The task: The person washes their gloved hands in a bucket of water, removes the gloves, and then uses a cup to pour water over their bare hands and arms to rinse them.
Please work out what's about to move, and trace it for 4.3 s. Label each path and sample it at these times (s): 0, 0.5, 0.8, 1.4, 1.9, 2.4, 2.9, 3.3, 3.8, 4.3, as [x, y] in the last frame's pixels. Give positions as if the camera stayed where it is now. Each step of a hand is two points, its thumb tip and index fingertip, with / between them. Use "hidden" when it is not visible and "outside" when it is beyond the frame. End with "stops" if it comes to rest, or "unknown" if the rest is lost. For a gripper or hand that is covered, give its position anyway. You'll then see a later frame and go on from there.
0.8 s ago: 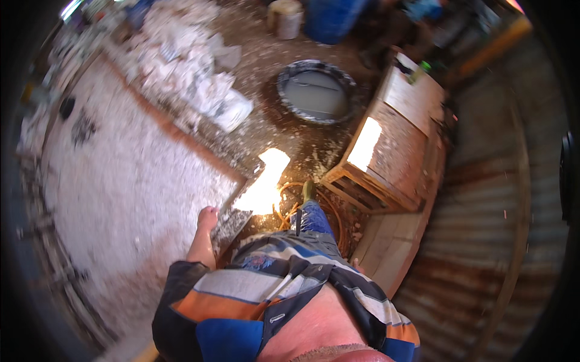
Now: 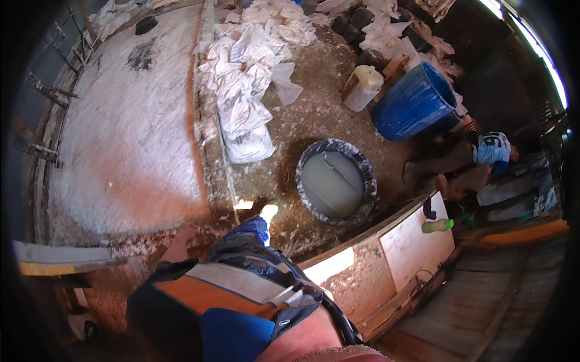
green plastic bottle with green cap: [437, 225] [437, 225] [437, 225] [437, 225] [437, 225] [437, 225] [437, 225] [435, 229] [441, 222] [460, 154]
left hand: [198, 234]/[196, 231] [219, 154]/[215, 156] [237, 112]/[236, 112] [268, 83]/[267, 83] [304, 72]/[305, 71] [356, 79]/[355, 79] [376, 81]/[374, 79] [378, 79]/[375, 75] [369, 78]/[367, 76] [363, 86]/[359, 86]
right hand: [316, 287]/[314, 287] [316, 231]/[315, 234] [309, 207]/[308, 211] [354, 115]/[353, 117] [346, 165]/[345, 172] [397, 208]/[393, 214] [439, 241]/[438, 252] [436, 238]/[433, 251] [442, 233]/[443, 246] [464, 164]/[470, 169]

